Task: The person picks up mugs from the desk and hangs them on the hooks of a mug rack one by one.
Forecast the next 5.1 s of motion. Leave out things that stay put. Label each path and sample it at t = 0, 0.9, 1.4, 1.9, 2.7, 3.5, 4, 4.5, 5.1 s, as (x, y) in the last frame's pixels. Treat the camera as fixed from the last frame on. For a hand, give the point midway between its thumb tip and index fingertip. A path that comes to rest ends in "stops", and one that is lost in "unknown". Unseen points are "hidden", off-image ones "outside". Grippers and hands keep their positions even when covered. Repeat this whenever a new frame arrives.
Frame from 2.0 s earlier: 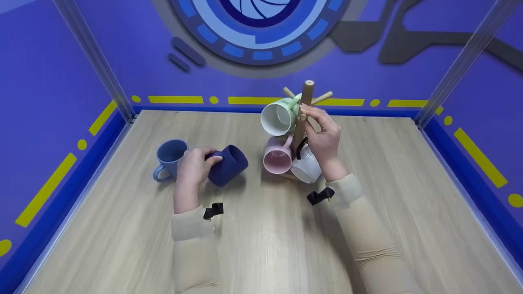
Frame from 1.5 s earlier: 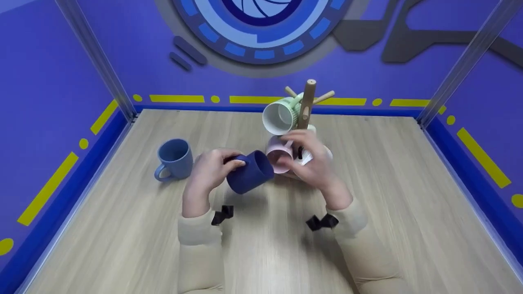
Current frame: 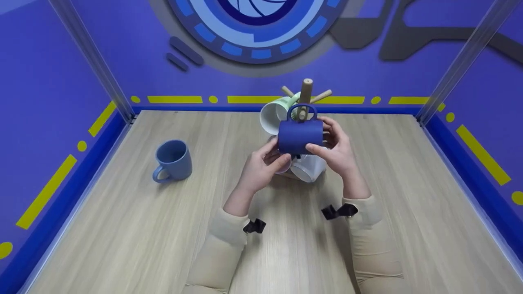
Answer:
navy blue mug: (300, 136) (306, 133) (309, 133) (313, 133) (305, 134) (284, 127) (282, 122) stops
wooden mug rack: (303, 113) (303, 113) (303, 113) (303, 113) (303, 102) (304, 122) stops
left hand: (288, 148) (291, 153) (300, 128) (311, 117) (302, 115) (287, 97) (287, 92) (272, 99) (236, 136)
right hand: (315, 135) (319, 126) (319, 127) (336, 113) (325, 99) (313, 120) (301, 121) stops

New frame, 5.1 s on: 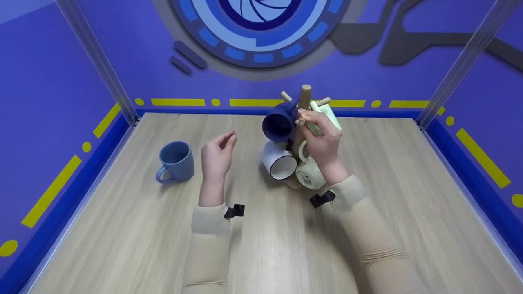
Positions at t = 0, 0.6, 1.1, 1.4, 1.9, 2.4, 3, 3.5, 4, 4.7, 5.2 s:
light blue mug: (177, 162) (177, 162) (177, 162) (176, 162) (184, 157) (194, 145) (231, 150) (258, 173) (282, 156) (302, 142) (304, 141)
left hand: (238, 137) (179, 148) (165, 175) (168, 185) (178, 160) (182, 147) (217, 149) (253, 161) (268, 155) (284, 147) (285, 149)
right hand: (302, 123) (302, 122) (302, 122) (303, 123) (302, 123) (303, 123) (285, 148) (270, 178) (301, 162) (319, 139) (317, 139)

